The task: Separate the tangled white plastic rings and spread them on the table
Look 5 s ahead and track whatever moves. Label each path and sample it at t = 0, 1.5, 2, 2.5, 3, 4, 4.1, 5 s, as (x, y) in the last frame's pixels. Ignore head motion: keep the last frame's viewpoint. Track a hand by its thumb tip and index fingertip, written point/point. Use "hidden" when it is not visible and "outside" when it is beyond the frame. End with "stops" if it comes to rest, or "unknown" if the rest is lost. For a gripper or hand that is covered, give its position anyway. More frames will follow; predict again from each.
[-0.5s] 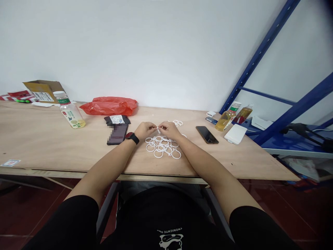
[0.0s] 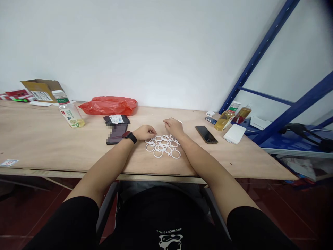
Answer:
white plastic ring: (158, 138) (158, 127) (162, 124) (165, 126) (163, 128) hidden hidden hidden
white plastic ring: hidden hidden hidden hidden (154, 137) (155, 126) stops
left hand: (155, 135)/(156, 135) (157, 125)/(158, 126) (156, 129)/(158, 126) (151, 139)/(154, 139) (152, 135)/(154, 134) (155, 124)/(152, 123) (155, 124)/(152, 123) (158, 127)/(156, 126)
right hand: (166, 123)/(163, 122) (159, 126)/(158, 126) (162, 124)/(159, 123) (167, 123)/(165, 123) (163, 126)/(162, 127) (159, 131)/(155, 124) (159, 132)/(155, 124) (158, 126)/(157, 127)

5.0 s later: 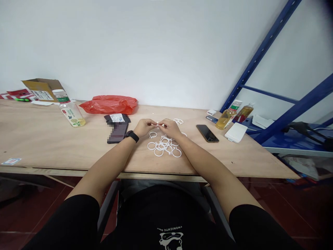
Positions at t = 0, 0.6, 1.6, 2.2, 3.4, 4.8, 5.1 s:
white plastic ring: (153, 135) (153, 135) (156, 130) (157, 130) (157, 127) (159, 126) (159, 125)
left hand: (158, 126)/(157, 125) (159, 124)/(157, 124) (151, 129)/(153, 130) (156, 132)/(159, 128) (159, 125)/(157, 126) stops
right hand: (159, 125)/(157, 126) (158, 126)/(157, 124) (158, 131)/(153, 130) (159, 132)/(159, 132) (159, 125)/(158, 126) stops

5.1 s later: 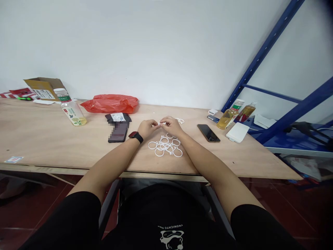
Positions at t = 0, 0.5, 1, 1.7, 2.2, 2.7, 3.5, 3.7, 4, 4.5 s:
white plastic ring: hidden hidden hidden (164, 137) (160, 130) (160, 128) (165, 124) (165, 125) (165, 125) hidden
white plastic ring: hidden hidden hidden hidden hidden hidden (171, 134) (171, 134) (169, 133) (164, 130)
left hand: (159, 126)/(158, 126) (160, 124)/(159, 124) (159, 124)/(158, 124) (162, 137)/(162, 137) (161, 127)/(159, 128) (160, 127)/(160, 127) (155, 123)/(156, 123) (153, 125)/(155, 125) (158, 127)/(159, 127) (164, 130)/(165, 130)
right hand: (161, 124)/(159, 123) (161, 124)/(159, 125) (159, 124)/(156, 122) (167, 122)/(165, 119) (161, 126)/(159, 125) (161, 126)/(159, 127) (166, 124)/(163, 123) (170, 128)/(168, 128) (169, 133)/(169, 133) (163, 128)/(162, 127)

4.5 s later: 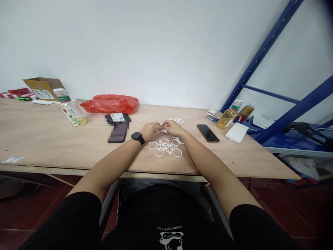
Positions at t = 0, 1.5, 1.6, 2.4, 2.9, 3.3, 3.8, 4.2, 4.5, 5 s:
white plastic ring: hidden hidden hidden (170, 133) (161, 125) (163, 125) (163, 130) (165, 125) hidden hidden
left hand: (164, 131)/(164, 130) (159, 123)/(159, 125) (159, 124)/(159, 124) (163, 132)/(163, 131) (162, 130)/(161, 122) (163, 129)/(163, 123) (164, 129)/(163, 130) (163, 127)/(163, 126) (164, 137)/(164, 137) (164, 137)/(164, 138)
right hand: (162, 128)/(161, 127) (160, 124)/(159, 125) (161, 123)/(160, 124) (172, 132)/(171, 132) (163, 126)/(162, 122) (165, 127)/(163, 125) (163, 128)/(163, 129) (168, 124)/(166, 123) (176, 126)/(175, 124) (181, 138)/(180, 136)

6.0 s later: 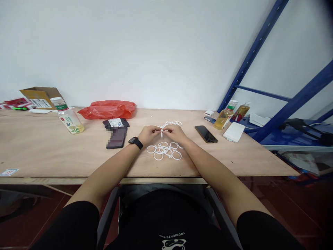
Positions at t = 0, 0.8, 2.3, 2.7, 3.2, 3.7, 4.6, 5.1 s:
white plastic ring: hidden hidden (161, 132) (161, 132) (172, 126) hidden hidden hidden
white plastic ring: (151, 149) (151, 149) (151, 149) (151, 149) (151, 149) (156, 136) (161, 133) (170, 128)
left hand: (162, 131)/(162, 130) (162, 130)/(161, 131) (162, 133)/(161, 133) (161, 131)/(160, 133) (158, 140)/(157, 138) (156, 133)/(157, 134) (162, 132)/(163, 134) (163, 134)/(163, 131)
right hand: (162, 131)/(160, 131) (162, 130)/(161, 131) (162, 133)/(160, 132) (163, 130)/(161, 132) (171, 126)/(169, 124) (168, 126)/(167, 125) (163, 132)/(162, 132) (168, 128)/(166, 128)

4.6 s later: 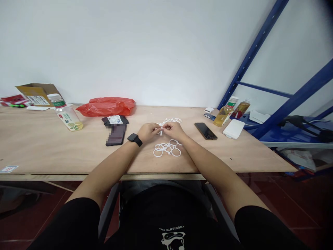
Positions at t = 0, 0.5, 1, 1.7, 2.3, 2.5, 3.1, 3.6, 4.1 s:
white plastic ring: (161, 130) (170, 125) hidden hidden hidden hidden hidden hidden hidden
white plastic ring: hidden hidden (165, 145) (159, 128) (160, 128) (160, 129) hidden hidden hidden
white plastic ring: hidden hidden hidden (164, 145) (164, 145) (164, 145) (164, 145) (163, 141) (161, 129)
left hand: (162, 129)/(162, 131) (163, 131)/(163, 128) (166, 144)/(166, 144) (158, 127)/(153, 132) (159, 126)/(154, 133) (160, 127)/(155, 134) (161, 142)/(165, 139) (159, 141)/(163, 143) (161, 133)/(160, 135)

